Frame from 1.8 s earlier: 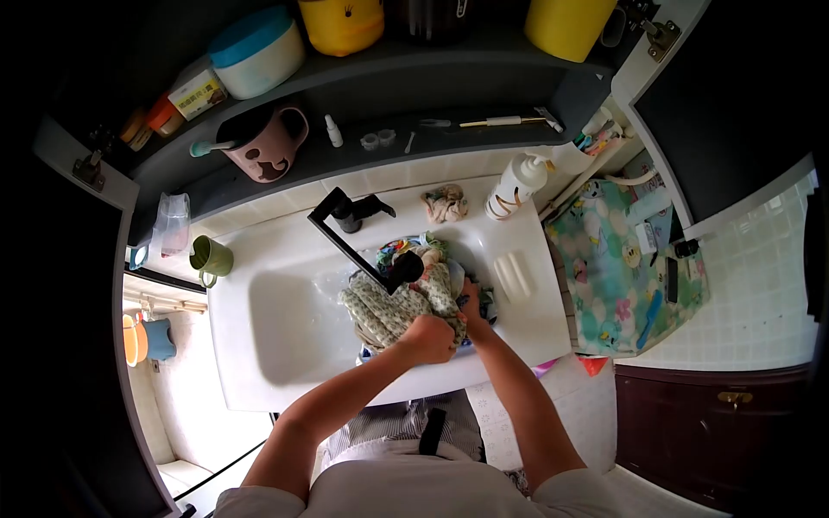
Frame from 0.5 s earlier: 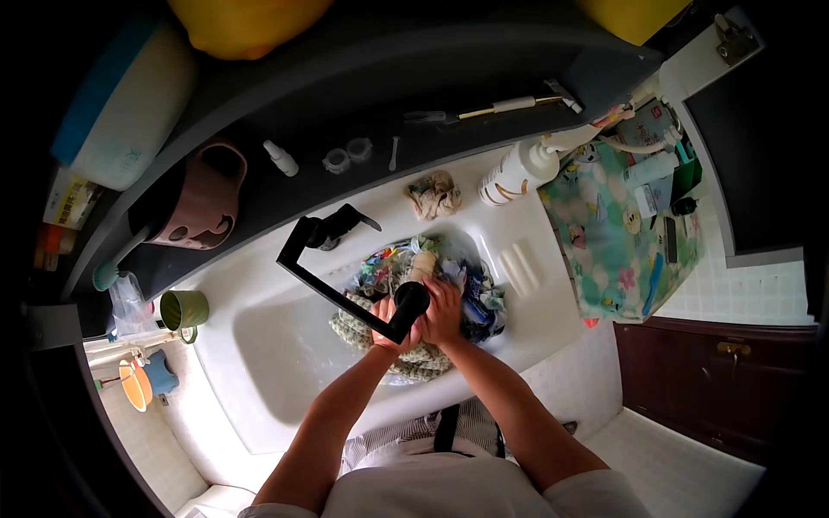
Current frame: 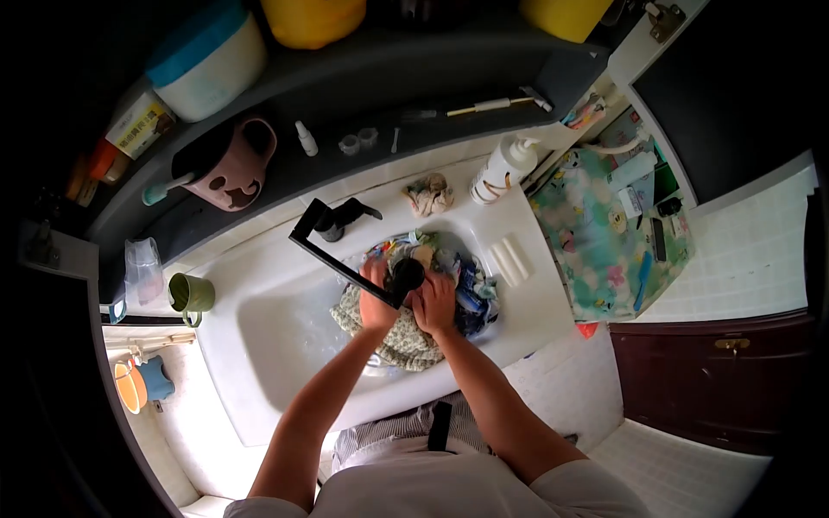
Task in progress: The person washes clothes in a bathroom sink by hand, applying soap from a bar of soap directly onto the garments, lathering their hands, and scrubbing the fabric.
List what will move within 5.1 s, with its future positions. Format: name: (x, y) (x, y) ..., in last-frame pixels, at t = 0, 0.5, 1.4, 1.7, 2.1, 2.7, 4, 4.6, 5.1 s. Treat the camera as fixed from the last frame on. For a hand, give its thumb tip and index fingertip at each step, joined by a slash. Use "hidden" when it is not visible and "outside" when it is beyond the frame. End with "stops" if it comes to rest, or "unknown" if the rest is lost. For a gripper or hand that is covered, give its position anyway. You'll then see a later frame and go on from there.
pile of mixed wet clothes: (404, 303) (415, 306) (392, 322) (397, 320) (399, 311) (395, 304) (384, 323) (378, 329) (385, 318)
blue patterned garment: (473, 298) (474, 296) (470, 311) (468, 309) (469, 297) (462, 289) (401, 317) (395, 330) (435, 321)
left hand: (399, 282)/(386, 259) (410, 260)/(400, 255) (435, 383)/(435, 380) (419, 349)/(413, 339) (401, 314)/(394, 289) (397, 314)/(389, 291) (415, 351)/(391, 311) (373, 344)/(365, 332) (395, 297)/(386, 279)
right hand: (414, 295)/(420, 274) (418, 294)/(423, 272) (377, 333)/(382, 300) (399, 344)/(395, 311) (404, 322)/(413, 286) (398, 315)/(410, 290) (390, 334)/(407, 292) (409, 303)/(420, 280) (402, 291)/(405, 278)

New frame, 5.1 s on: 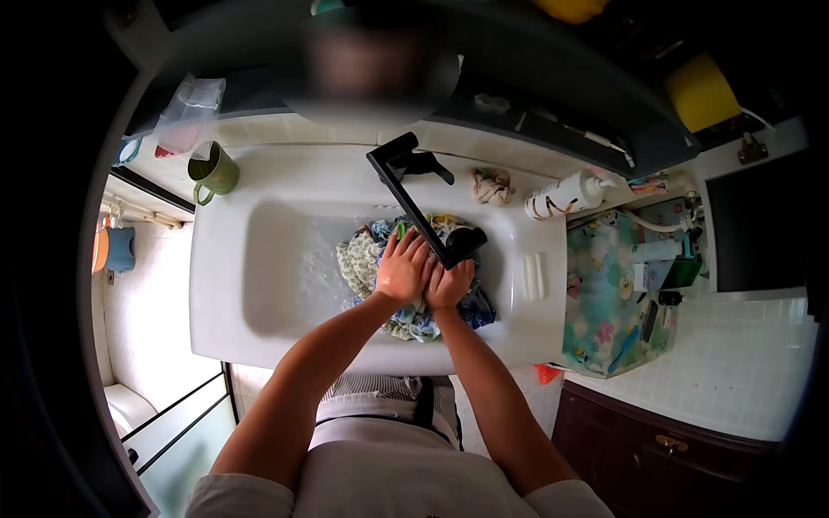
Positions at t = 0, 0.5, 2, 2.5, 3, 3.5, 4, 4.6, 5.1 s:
pile of mixed wet clothes: (409, 277) (410, 270) (410, 270) (412, 269) (408, 278) (417, 278) (434, 279) (429, 280) (423, 269)
blue patterned garment: (456, 300) (471, 295) (475, 293) (476, 294) (419, 286) (430, 284) (474, 283) (491, 302) (480, 288)
left hand: (430, 261)/(427, 241) (430, 266)/(431, 242) (430, 269)/(429, 246) (432, 272)/(432, 248) (387, 261)/(350, 235) (380, 264)/(367, 262) (465, 299)/(454, 266) (431, 273)/(426, 263) (434, 253)/(425, 241)
right hand: (438, 259)/(444, 248) (433, 258)/(444, 248) (432, 256)/(448, 244) (432, 257)/(449, 241) (443, 273)/(456, 256) (439, 339)/(448, 317) (482, 313)/(475, 305) (440, 261)/(460, 244) (434, 252)/(441, 243)

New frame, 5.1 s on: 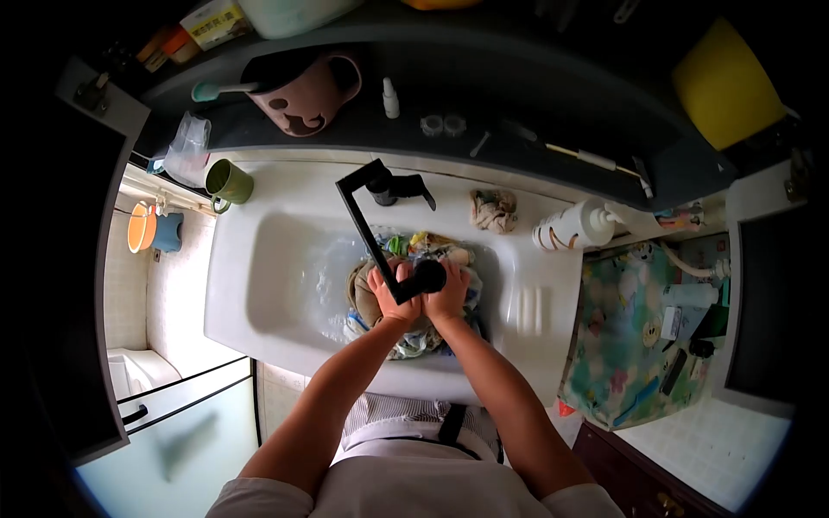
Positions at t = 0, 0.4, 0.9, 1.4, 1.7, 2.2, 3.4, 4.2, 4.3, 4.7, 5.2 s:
pile of mixed wet clothes: (412, 293) (411, 295) (419, 303) (397, 315) (389, 297) (375, 308) (347, 382) stops
blue patterned garment: (464, 321) (453, 339) (458, 291) (411, 314) (412, 294) (422, 316) (348, 332) (395, 375) (388, 370) (424, 390) (497, 433)
left hand: (417, 280)/(410, 266) (412, 251)/(402, 245) (405, 267)/(380, 245) (338, 289)/(324, 276) (319, 291)/(300, 294) (398, 316)/(378, 289) (239, 366)/(232, 341) (408, 375)/(406, 347) (390, 367)/(391, 344) (434, 447)/(458, 438) outside
right hand: (421, 278)/(430, 269) (420, 257)/(428, 252) (450, 322)/(455, 306) (425, 332)/(419, 319) (460, 303)/(465, 277) (420, 236)/(422, 212) (430, 333)/(446, 321) (416, 400)/(422, 386) (407, 410)/(419, 384) (399, 382)/(419, 329) (425, 367)/(445, 326)

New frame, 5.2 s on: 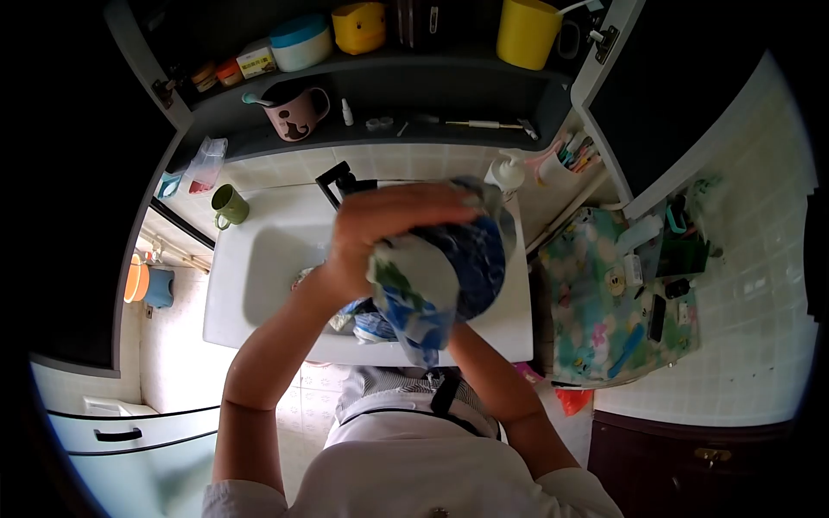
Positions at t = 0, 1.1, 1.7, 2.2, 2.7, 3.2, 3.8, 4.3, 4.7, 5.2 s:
white bar of soap: (483, 272) (483, 272) (481, 266) (479, 261) (391, 268) (360, 297) (399, 273) (372, 288) (386, 282) (406, 277)
blue patterned garment: (434, 272) (406, 285) (408, 293) (402, 292) (396, 292) (402, 294) (395, 296) (400, 294) (394, 296) (387, 296)
left hand: (446, 267)/(469, 209) (358, 305)/(351, 273) (408, 302)/(411, 275) (406, 300)/(408, 275) (387, 304)/(362, 272) (367, 337)/(342, 298) (350, 309)/(339, 309) (340, 317)/(339, 312) (339, 321)/(342, 307) (346, 325)/(341, 303)
right hand: (385, 277)/(395, 241) (419, 278)/(423, 259) (462, 271)/(483, 249) (471, 266)/(491, 243) (390, 286)/(392, 256) (363, 316)/(350, 294) (390, 282)/(395, 262) (367, 306)/(367, 279) (393, 295)/(380, 260) (411, 290)/(405, 262)

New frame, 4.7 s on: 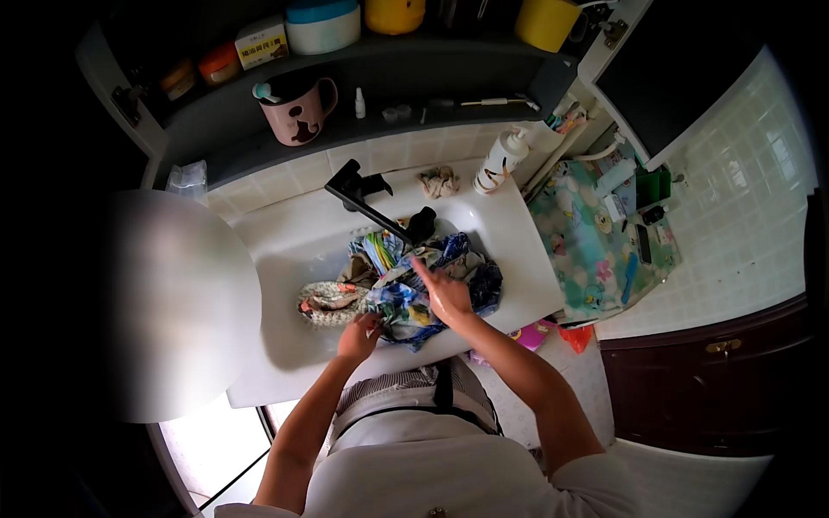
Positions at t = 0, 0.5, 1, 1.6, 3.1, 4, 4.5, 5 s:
white bar of soap: (429, 276) (440, 265) (413, 293) (432, 270) (434, 282) (407, 296) (421, 297) (419, 293)
left hand: (382, 332)/(380, 316) (402, 332)/(380, 312) (401, 316)/(383, 317) (396, 323)/(385, 321) stops
right hand: (435, 286)/(417, 255) (447, 277)/(434, 251) (427, 304)/(431, 294) (438, 284)/(443, 271) (441, 299)/(448, 284) (423, 313)/(422, 297) (430, 316)/(436, 302) (430, 312)/(434, 298)

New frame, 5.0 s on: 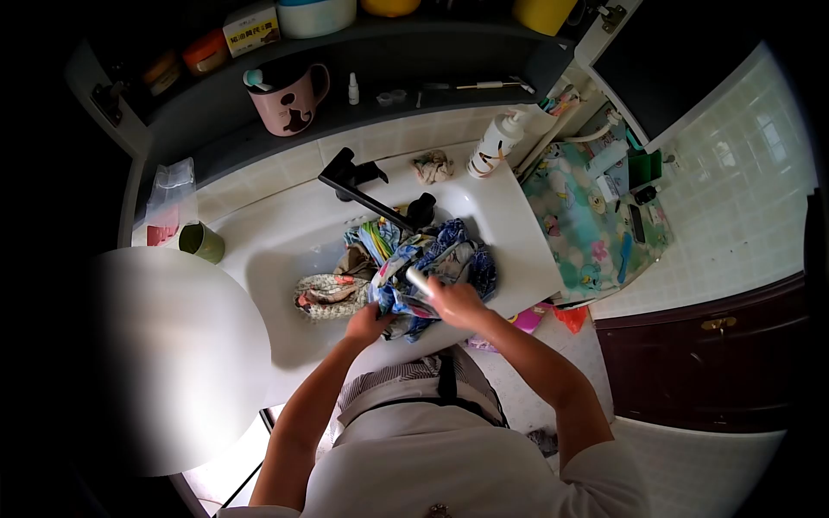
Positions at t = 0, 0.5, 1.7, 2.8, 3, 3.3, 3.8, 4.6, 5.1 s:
white bar of soap: (420, 281) (432, 279) (426, 273) (423, 273) (418, 271) (440, 253) (406, 263) (378, 312) (380, 311)
right hand: (432, 300)/(435, 285) (443, 277)/(449, 266) (430, 314)/(430, 281) (425, 293)/(431, 261) (412, 277)/(424, 247) (432, 252)/(443, 233) (405, 269)/(407, 267) (380, 325)/(378, 324) (381, 327)/(380, 324)

